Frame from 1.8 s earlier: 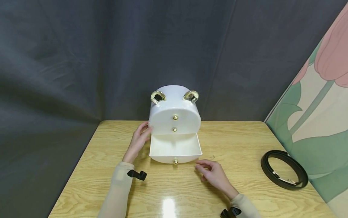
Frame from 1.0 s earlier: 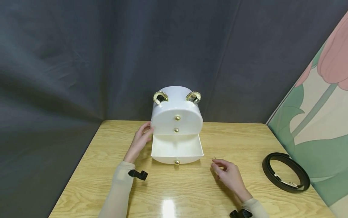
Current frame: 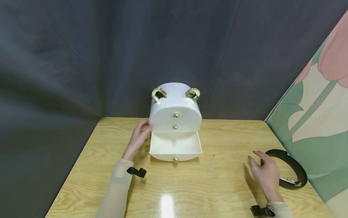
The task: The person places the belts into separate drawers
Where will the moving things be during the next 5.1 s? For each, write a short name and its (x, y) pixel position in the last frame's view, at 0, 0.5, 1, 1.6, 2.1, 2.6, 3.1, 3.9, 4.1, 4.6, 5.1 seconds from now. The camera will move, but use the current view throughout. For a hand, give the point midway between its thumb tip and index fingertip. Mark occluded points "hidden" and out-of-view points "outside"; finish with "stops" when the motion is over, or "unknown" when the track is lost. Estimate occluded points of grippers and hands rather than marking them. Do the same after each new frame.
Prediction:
coiled black belt: (284, 169) (284, 169) (284, 167) (283, 166) (278, 164) (273, 160) (267, 157) (259, 152) (258, 151) (252, 149) (243, 149)
right hand: (256, 154) (269, 156) (269, 154) (267, 156) (264, 156) (261, 153) (256, 153) (251, 152) (250, 151) (245, 152) (237, 152)

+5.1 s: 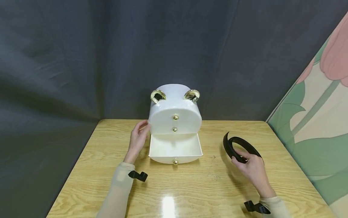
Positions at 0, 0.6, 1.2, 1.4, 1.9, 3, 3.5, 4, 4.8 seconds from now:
coiled black belt: (244, 151) (230, 149) (220, 149) (217, 148) (211, 147) (200, 149) (195, 150) (190, 150) (174, 152)
right hand: (238, 154) (225, 155) (216, 155) (213, 155) (206, 154) (196, 157) (191, 160) (187, 159) (179, 157)

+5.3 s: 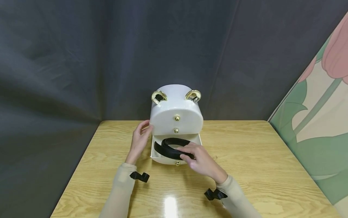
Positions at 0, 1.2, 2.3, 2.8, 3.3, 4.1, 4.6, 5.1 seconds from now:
right hand: (182, 153) (180, 151) (175, 156) (174, 156) (174, 152) (178, 164) stops

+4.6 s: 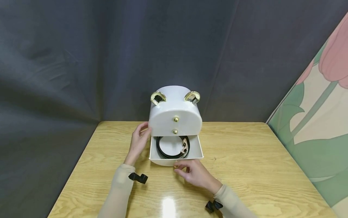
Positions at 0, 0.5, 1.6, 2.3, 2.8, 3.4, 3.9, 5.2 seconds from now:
white drawer with gold knob: (176, 153) (176, 152) (176, 152) (176, 151) (176, 150) (176, 149) (175, 148) (175, 144)
right hand: (178, 170) (177, 167) (177, 165) (178, 164) (177, 164) (177, 162) (176, 158) (176, 150)

